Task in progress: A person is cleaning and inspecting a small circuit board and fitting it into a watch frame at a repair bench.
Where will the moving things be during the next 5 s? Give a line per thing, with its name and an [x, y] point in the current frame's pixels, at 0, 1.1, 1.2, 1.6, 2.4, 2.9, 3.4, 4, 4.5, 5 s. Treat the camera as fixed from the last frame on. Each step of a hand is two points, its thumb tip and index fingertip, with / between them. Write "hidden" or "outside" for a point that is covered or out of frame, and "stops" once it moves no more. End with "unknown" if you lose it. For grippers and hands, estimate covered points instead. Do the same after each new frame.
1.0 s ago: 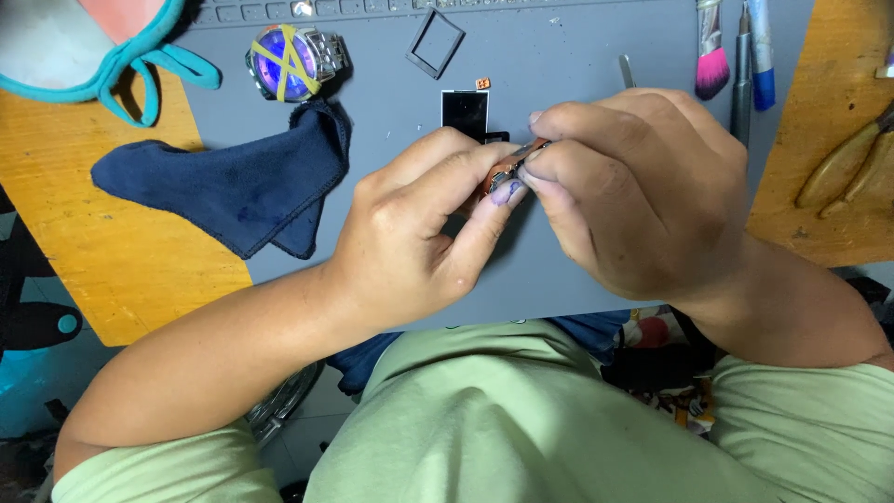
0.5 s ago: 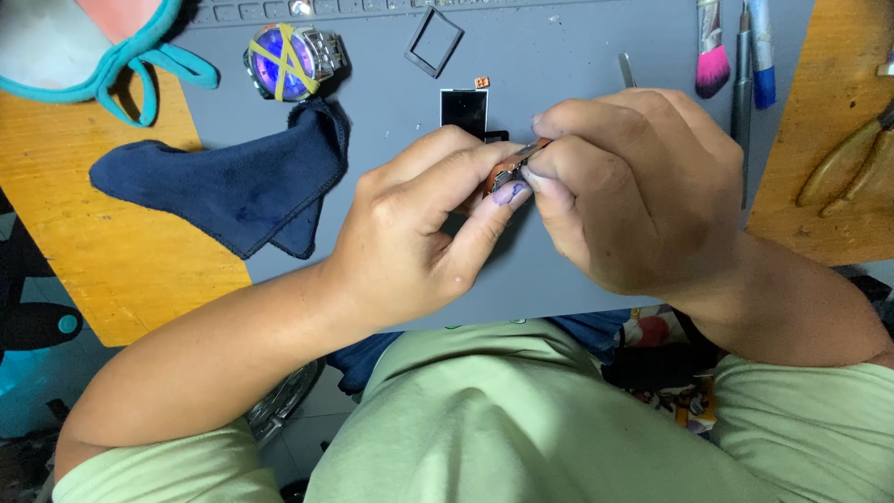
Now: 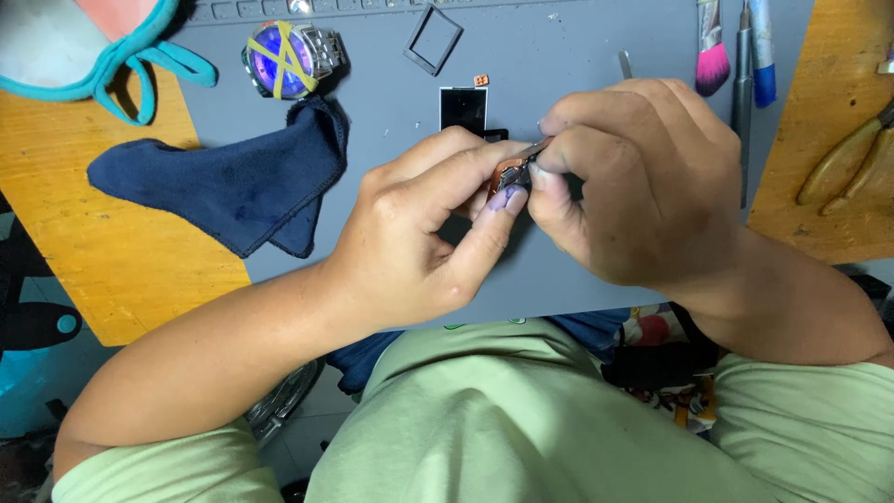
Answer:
small blue and copper circuit board: [510, 175] [512, 174] [512, 173] [515, 179] [520, 196] [510, 190] [515, 186] [531, 188] [525, 174] [532, 170]
dark brown plastic watch frame: [529, 152] [533, 148] [535, 148] [540, 152] [533, 178] [531, 168] [547, 162] [565, 156] [566, 162] [599, 182]
left hand: [512, 193]/[532, 156] [513, 185]/[539, 144] [513, 186]/[537, 144] [515, 194]/[537, 151] [527, 203]/[549, 162] [522, 194]/[536, 168] [518, 192]/[540, 162] [499, 206]/[531, 166] [517, 231]/[527, 179] [524, 231]/[526, 177]
right hand: [544, 166]/[561, 153] [545, 146]/[555, 150] [546, 151]/[555, 150] [554, 158]/[550, 132] [563, 160]/[558, 147] [553, 153]/[548, 148] [554, 139]/[548, 144] [567, 148]/[560, 150] [549, 129]/[544, 136] [564, 123]/[564, 120]

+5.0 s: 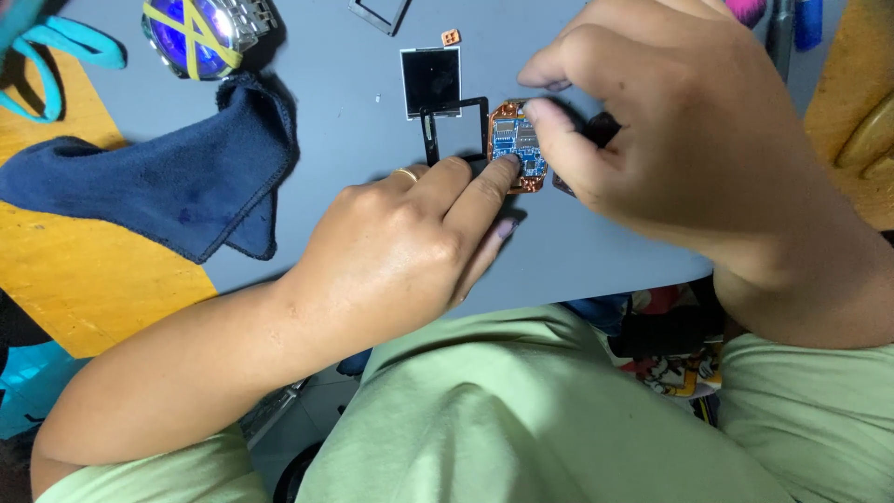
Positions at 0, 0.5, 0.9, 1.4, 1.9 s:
black rectangular screen bezel: [457, 133] [473, 133] [457, 146] [443, 143] [382, 141]
left hand: [507, 225]/[506, 159] [481, 175]/[452, 166] [444, 189]/[441, 99] [436, 177]/[396, 141] [493, 228]/[435, 228]
right hand: [549, 91]/[549, 87] [600, 97]/[635, 123] unknown

